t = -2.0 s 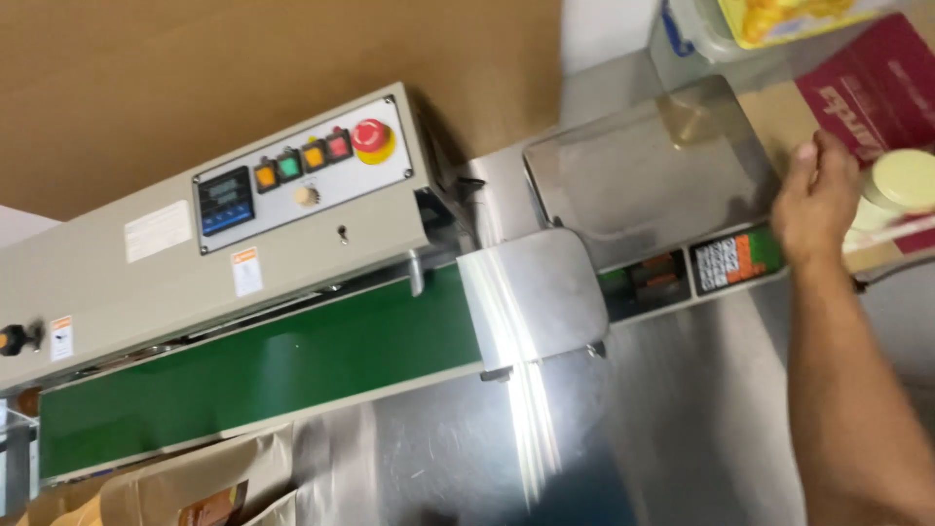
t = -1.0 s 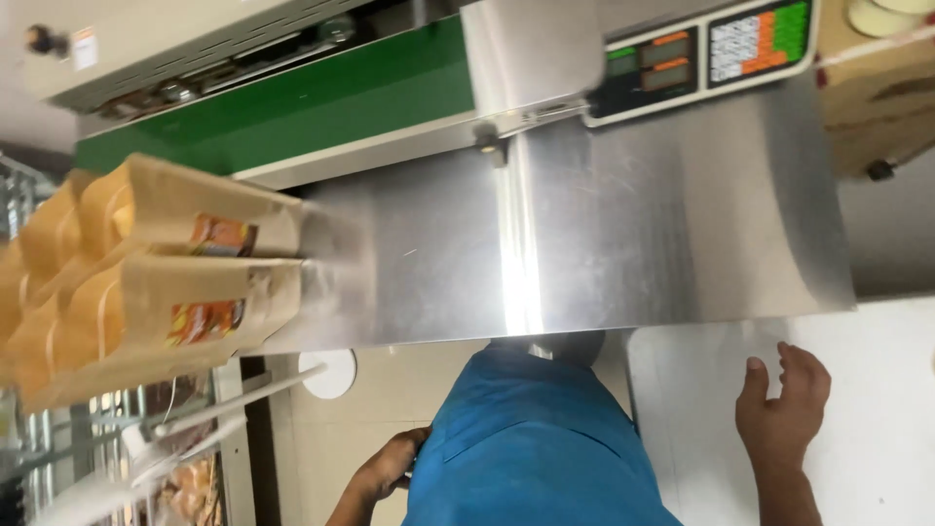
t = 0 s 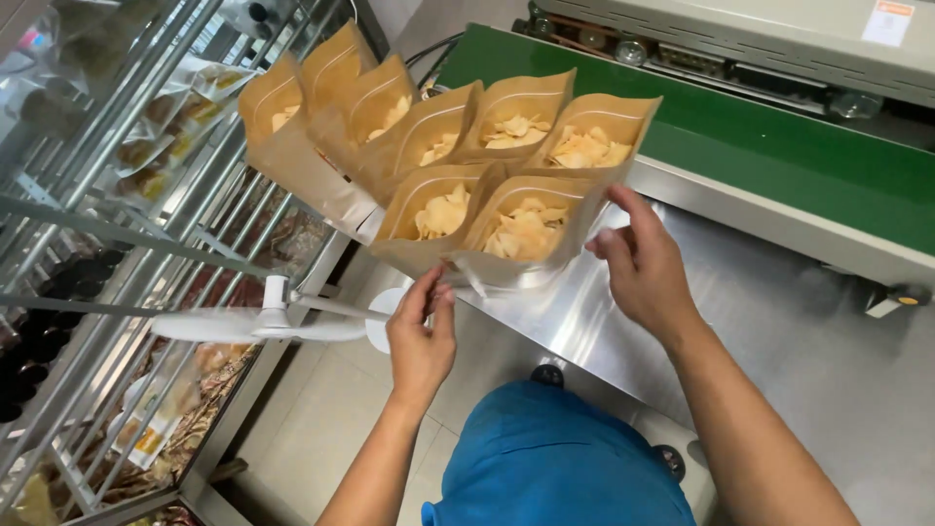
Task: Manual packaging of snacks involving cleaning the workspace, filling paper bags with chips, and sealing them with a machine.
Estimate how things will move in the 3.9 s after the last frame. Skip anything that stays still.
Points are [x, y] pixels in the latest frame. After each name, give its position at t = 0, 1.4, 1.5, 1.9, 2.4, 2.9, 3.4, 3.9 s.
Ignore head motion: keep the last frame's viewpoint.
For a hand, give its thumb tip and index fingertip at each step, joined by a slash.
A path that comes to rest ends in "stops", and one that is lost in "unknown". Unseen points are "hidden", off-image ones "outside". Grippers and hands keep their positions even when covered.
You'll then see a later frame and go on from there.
kraft paper pouch of chips: [526, 234] [750, 342] [749, 344] [759, 352] [748, 363] [743, 366] [746, 366] [753, 374]
left hand: [453, 298]/[441, 269] [691, 316]/[700, 319] [680, 303]/[691, 309] [708, 332]/[712, 321] [703, 319]/[700, 334] [690, 332]/[699, 344] [731, 350]/[739, 341] [745, 357]/[754, 355]
right hand: [614, 237]/[614, 196] [847, 380]/[851, 382] [865, 377]/[868, 382] [857, 391]/[856, 379] [850, 380]/[857, 385] [835, 380]/[838, 384] [813, 373]/[816, 384] [816, 381]/[831, 393]

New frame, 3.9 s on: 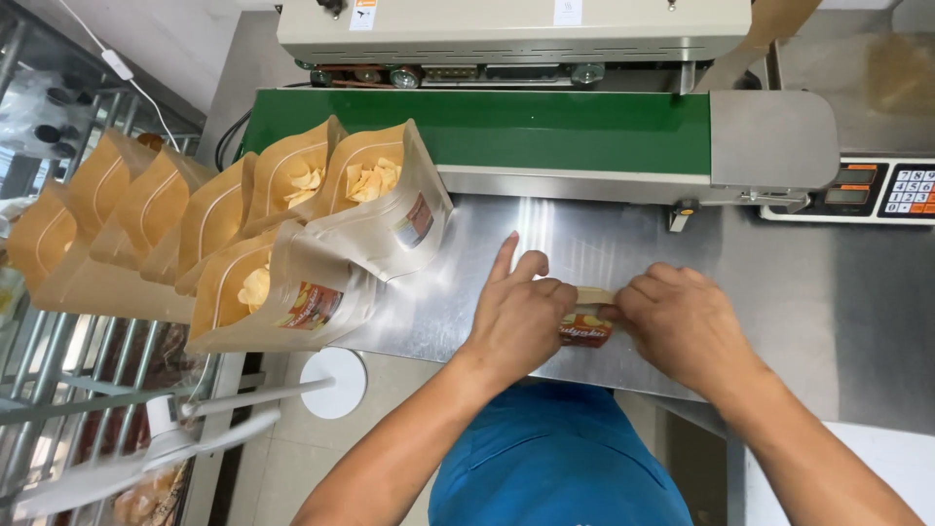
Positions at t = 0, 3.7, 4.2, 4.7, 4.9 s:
kraft paper pouch of chips: [587, 317] hidden hidden [881, 248] [881, 248]
kraft paper pouch of chips: [380, 200] [380, 200] [383, 204] [525, 267] [541, 279]
left hand: [560, 310]/[565, 305] [383, 291]/[360, 274] [368, 261]/[331, 233] [465, 266]/[478, 262] [480, 271]/[489, 269]
right hand: [620, 307]/[633, 313] [661, 208]/[654, 185] [452, 172]/[445, 165] [607, 281]/[605, 281] [625, 305]/[624, 303]

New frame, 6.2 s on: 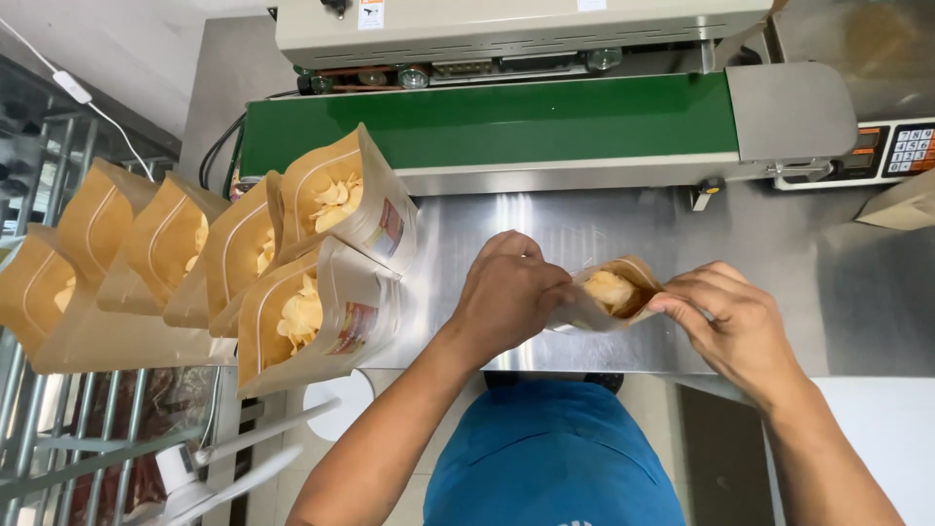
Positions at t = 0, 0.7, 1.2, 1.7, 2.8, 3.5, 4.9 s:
kraft paper pouch of chips: [608, 295] [599, 302] [606, 303] [643, 305] outside hidden [880, 268]
kraft paper pouch of chips: [311, 317] [311, 317] [311, 317] [311, 317] [311, 317] [311, 317] [571, 305]
left hand: [562, 293]/[569, 295] [552, 280]/[538, 296] [575, 289]/[575, 286] [641, 310]/[629, 286] outside [483, 321]/[468, 317] [492, 319]/[501, 310]
right hand: [655, 313]/[662, 303] [655, 294]/[664, 298] [645, 292]/[655, 298] [652, 291]/[661, 295] outside [840, 251]/[859, 235] [629, 304]/[627, 302]

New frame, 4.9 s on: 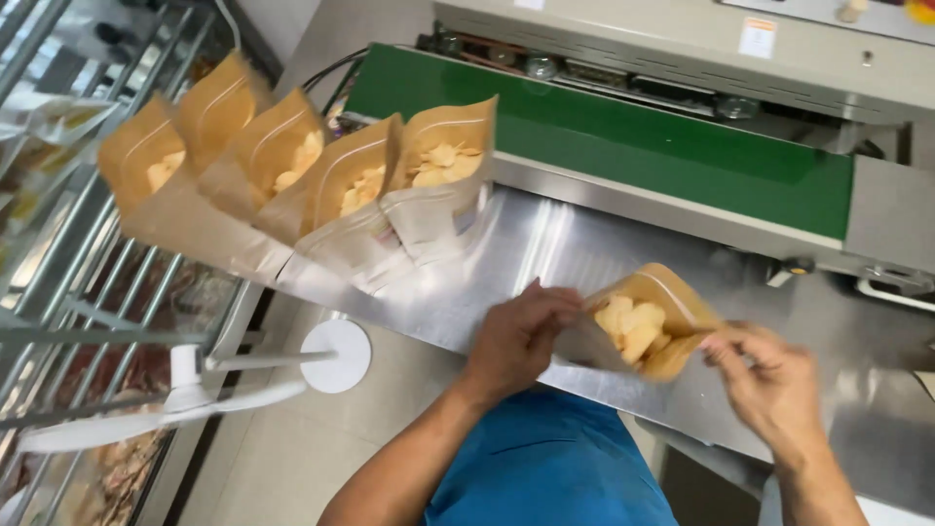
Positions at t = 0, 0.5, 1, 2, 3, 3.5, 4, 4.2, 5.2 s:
kraft paper pouch of chips: [637, 324] [644, 328] [642, 329] [636, 342] [646, 344] [645, 351] [660, 354] [663, 343] outside
left hand: [566, 310]/[576, 305] [600, 307]/[605, 311] [598, 312]/[609, 309] [600, 312]/[600, 327] [633, 328]/[640, 323] [671, 345]/[673, 331] [715, 354]/[720, 344] [719, 352]/[726, 344] outside
right hand: [701, 341]/[697, 338] [711, 354]/[712, 345] [705, 363]/[712, 339] [718, 349]/[728, 357] [703, 361]/[719, 346] [700, 355]/[709, 363] [744, 368]/[756, 371] [779, 365]/[795, 375] outside

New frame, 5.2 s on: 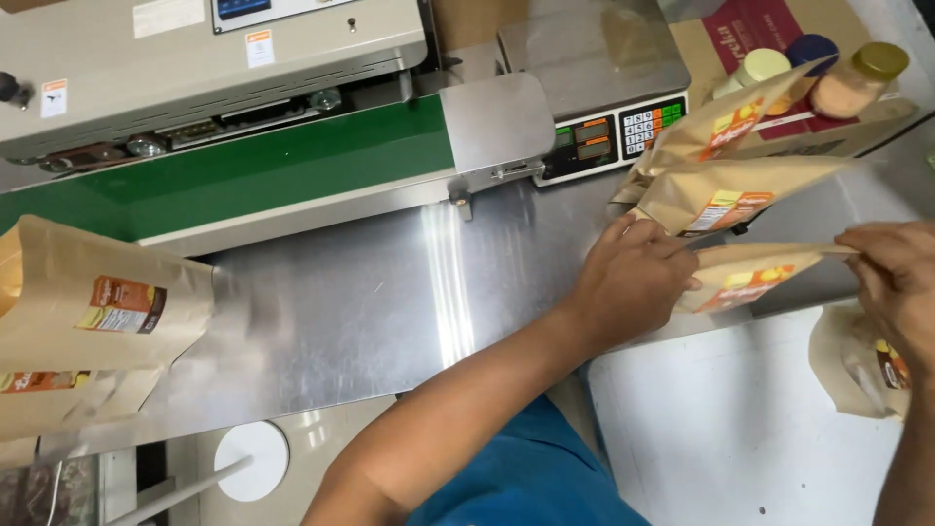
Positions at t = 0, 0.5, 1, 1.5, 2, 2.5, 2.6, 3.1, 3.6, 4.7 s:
kraft paper pouch of chips: [95, 300] [95, 300] [95, 300] [110, 286] [182, 320] [241, 343] [244, 328] [251, 351] [258, 355] [279, 351]
left hand: [688, 286]/[675, 276] [394, 313]/[390, 300] [56, 370]/outside [82, 364]/[90, 361] [90, 347]/[98, 343] [175, 350]/[189, 343] [163, 346]/[175, 345] [194, 371]/[190, 351] [204, 382]/[205, 347] [225, 356]/[238, 362]

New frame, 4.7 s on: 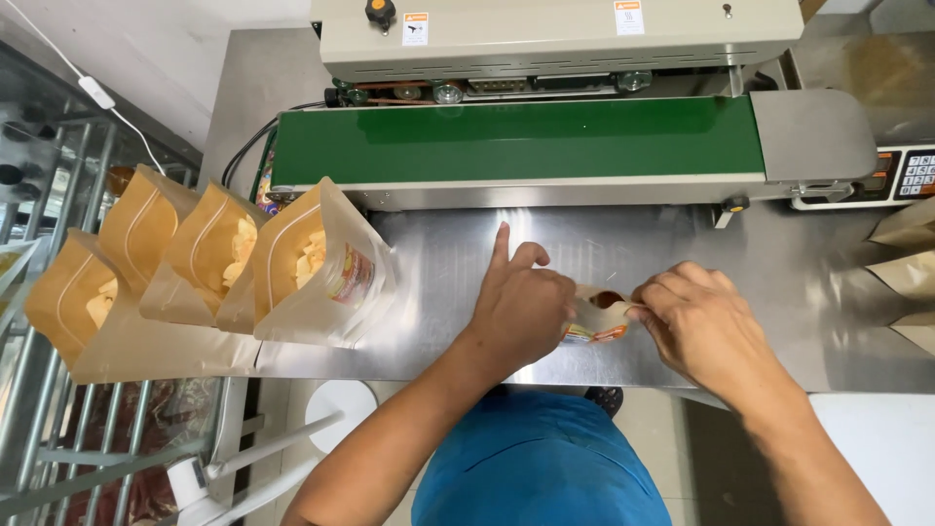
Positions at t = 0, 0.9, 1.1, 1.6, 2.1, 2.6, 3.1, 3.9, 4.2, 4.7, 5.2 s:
kraft paper pouch of chips: [598, 314] [642, 315] [672, 308] [751, 305] [854, 297] [919, 274] [886, 281] [909, 282] [914, 276] outside hidden
left hand: [552, 308]/[560, 316] [612, 300]/[609, 296] [624, 297]/[621, 294] [699, 302]/[676, 309] [779, 289]/[755, 293] [811, 256]/[801, 267] [835, 266]/[814, 269] [849, 273]/[848, 266] [827, 255]/[821, 263] [779, 272]/[757, 266] [334, 340]/[273, 355]
right hand: [627, 319]/[641, 304] [653, 297]/[663, 306] [690, 289]/[700, 299] [771, 297]/[783, 301] [871, 284]/[887, 288] outside [868, 269]/[880, 270] [882, 265]/[899, 270] [929, 263]/outside outside [735, 261]/[725, 250]

